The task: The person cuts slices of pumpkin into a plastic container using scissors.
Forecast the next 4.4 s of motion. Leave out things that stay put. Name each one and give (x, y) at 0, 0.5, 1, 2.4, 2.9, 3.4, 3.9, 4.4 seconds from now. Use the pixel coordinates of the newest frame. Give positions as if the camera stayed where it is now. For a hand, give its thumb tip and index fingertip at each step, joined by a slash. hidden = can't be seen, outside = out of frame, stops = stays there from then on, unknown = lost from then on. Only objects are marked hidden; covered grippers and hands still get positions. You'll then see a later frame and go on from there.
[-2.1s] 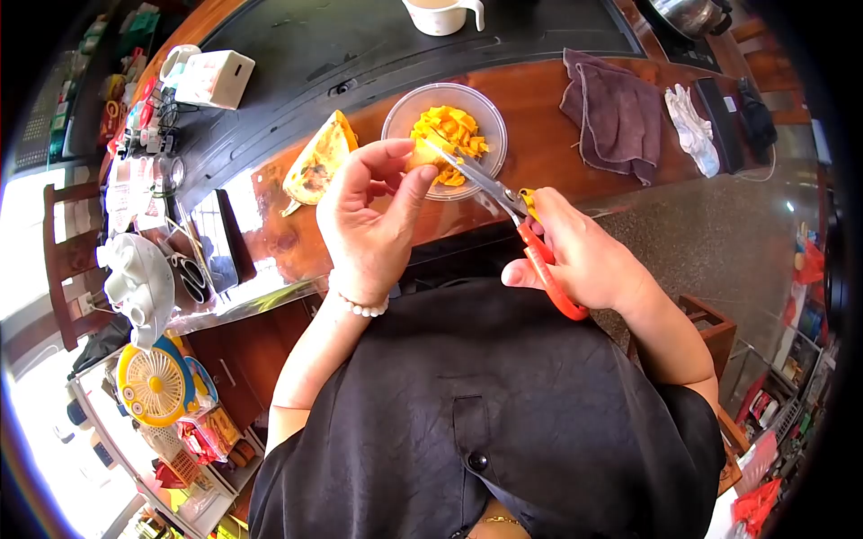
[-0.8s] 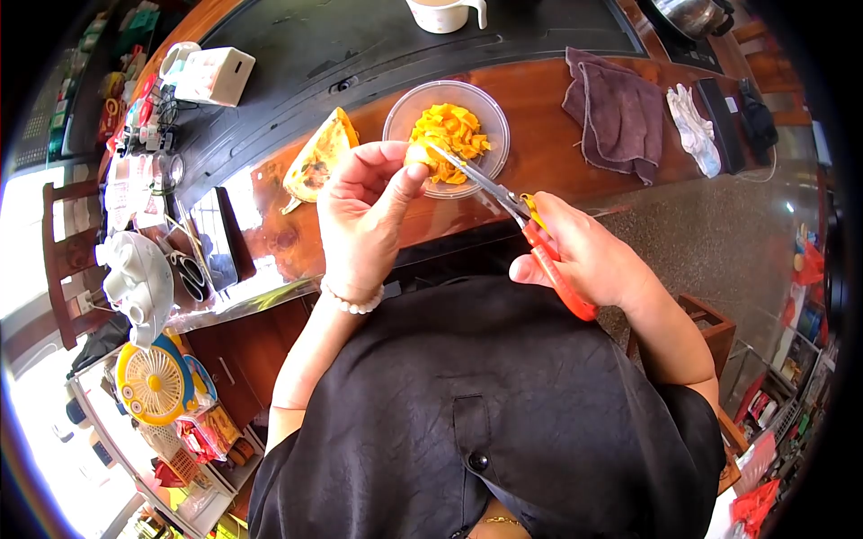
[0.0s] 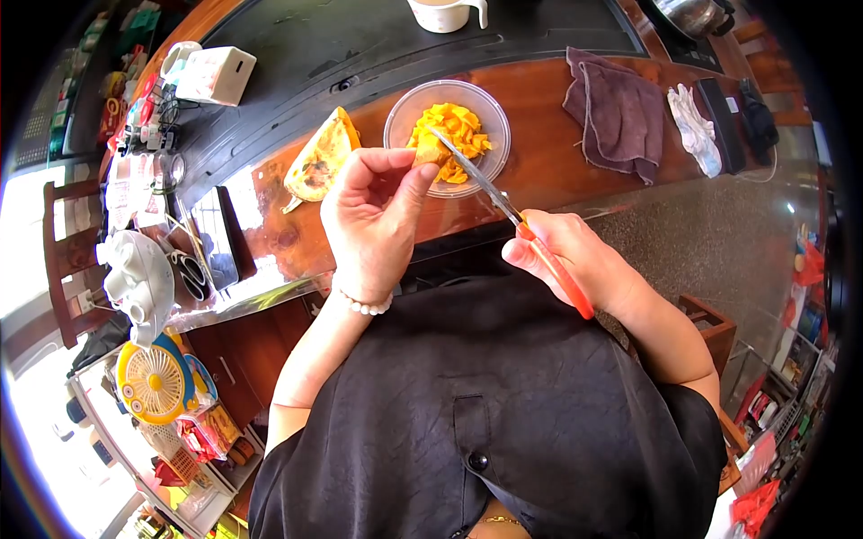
right hand: (497, 255)/(528, 252) (505, 254)/(534, 253) (505, 257)/(534, 257) (501, 275)/(530, 250) (501, 264)/(531, 249) (503, 268)/(543, 239) (503, 277)/(538, 221) (502, 262)/(547, 239)

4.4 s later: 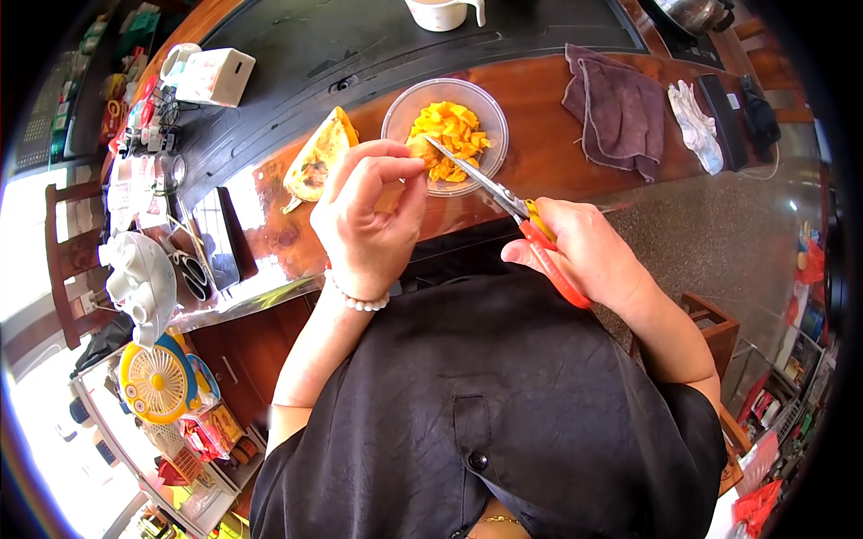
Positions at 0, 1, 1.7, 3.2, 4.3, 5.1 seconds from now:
red and yellow handled scissors: (518, 210) (518, 211) (522, 208) (519, 210) (519, 200) (516, 193)
small orange pumpkin slice: (425, 163) (434, 156) (436, 160) (417, 146) (410, 147) (422, 154)
left hand: (417, 173)/(414, 167) (426, 173)/(411, 164) (419, 171)/(411, 167) (405, 163)/(394, 149) (398, 157)/(393, 139) (420, 162)/(417, 154)
right hand: (504, 261)/(550, 238) (513, 261)/(534, 251) (512, 261)/(545, 243) (501, 254)/(542, 244) (519, 246)/(545, 224) (503, 264)/(550, 188)

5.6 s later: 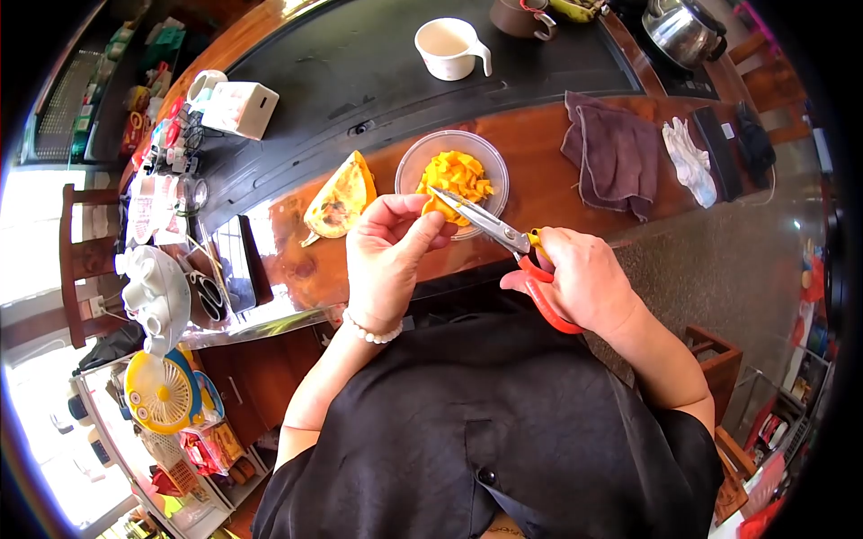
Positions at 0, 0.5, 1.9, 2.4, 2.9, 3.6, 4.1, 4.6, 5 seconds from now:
right hand: (506, 287)/(551, 256) (514, 299)/(552, 245) (516, 295)/(543, 284) (511, 316)/(539, 273) (513, 326)/(541, 273) (512, 302)/(541, 285) (504, 297)/(533, 290) (505, 305)/(538, 286) (502, 295)/(532, 290)

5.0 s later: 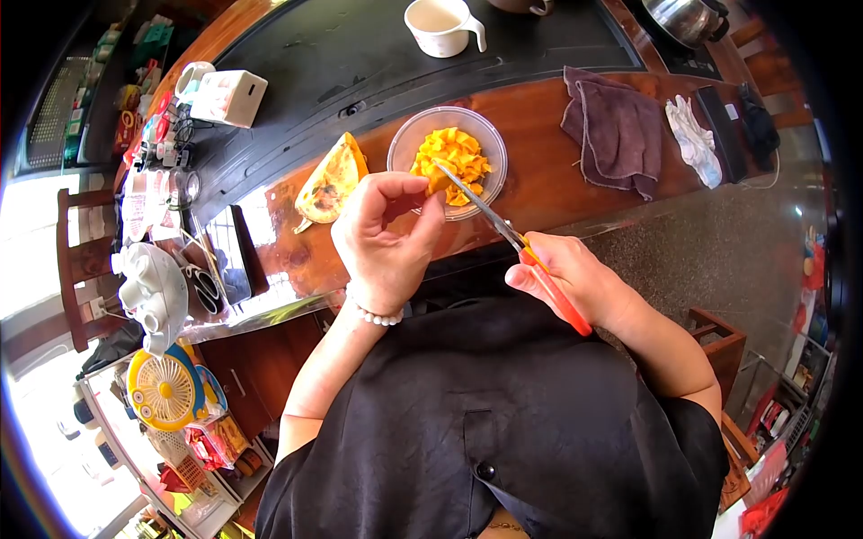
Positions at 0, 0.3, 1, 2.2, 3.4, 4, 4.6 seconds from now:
left hand: (436, 196)/(420, 186) (440, 197)/(421, 189) (442, 197)/(426, 192) (433, 198)/(423, 187) (421, 190)/(419, 178) (438, 200)/(436, 193) (421, 194)/(401, 181)
right hand: (502, 278)/(535, 272) (502, 277)/(538, 266) (501, 274)/(536, 277) (502, 296)/(547, 242) (506, 287)/(540, 265) (505, 287)/(538, 257) (514, 282)/(556, 246)

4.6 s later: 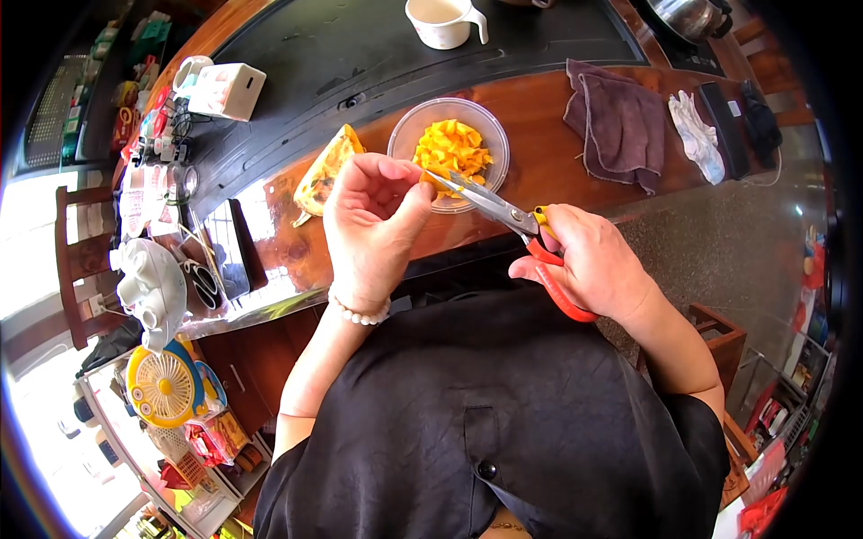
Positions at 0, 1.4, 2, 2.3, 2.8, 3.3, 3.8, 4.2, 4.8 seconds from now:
small orange pumpkin slice: (430, 179) (444, 178) (448, 179) (445, 180) (442, 180) (438, 176) (437, 174) (430, 175) (430, 178)
left hand: (422, 186)/(402, 173) (434, 190)/(428, 180) (434, 189)/(430, 181) (429, 190)/(425, 183) (433, 190)/(426, 182) (430, 191)/(423, 180) (428, 191)/(422, 177) (426, 188)/(414, 178) (421, 187)/(414, 180)
right hand: (517, 276)/(559, 239) (515, 266)/(534, 272) (501, 259)/(540, 273) (505, 270)/(526, 269) (502, 268)/(537, 275) (511, 297)/(539, 262) (505, 271)/(532, 270) (510, 286)/(545, 260) (507, 270)/(543, 268)

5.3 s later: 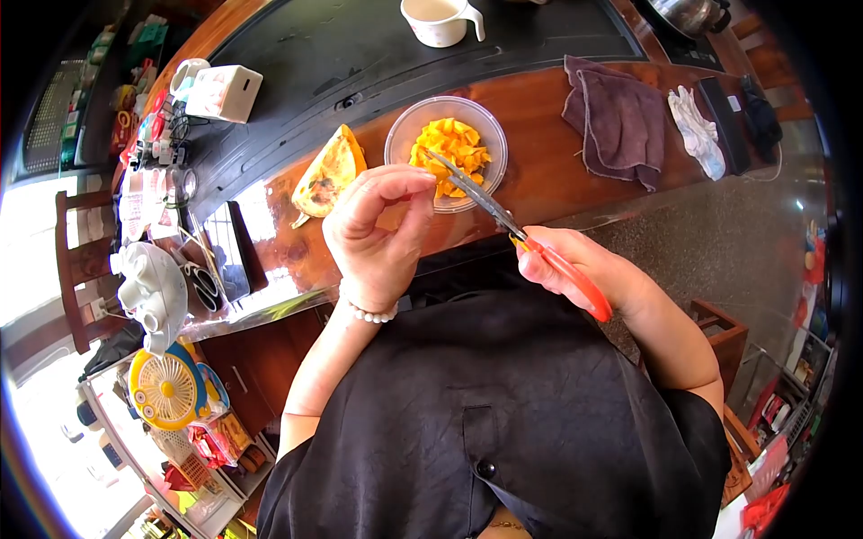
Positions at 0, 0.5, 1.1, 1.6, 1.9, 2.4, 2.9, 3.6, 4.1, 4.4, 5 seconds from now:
right hand: (510, 263)/(541, 274) (508, 268)/(535, 266) (513, 277)/(540, 270) (505, 288)/(539, 255) (505, 284)/(549, 230) (509, 279)/(553, 236) (504, 281)/(547, 242) (507, 277)/(545, 230) (504, 279)/(551, 250) (513, 275)/(541, 270) (508, 276)/(544, 262)

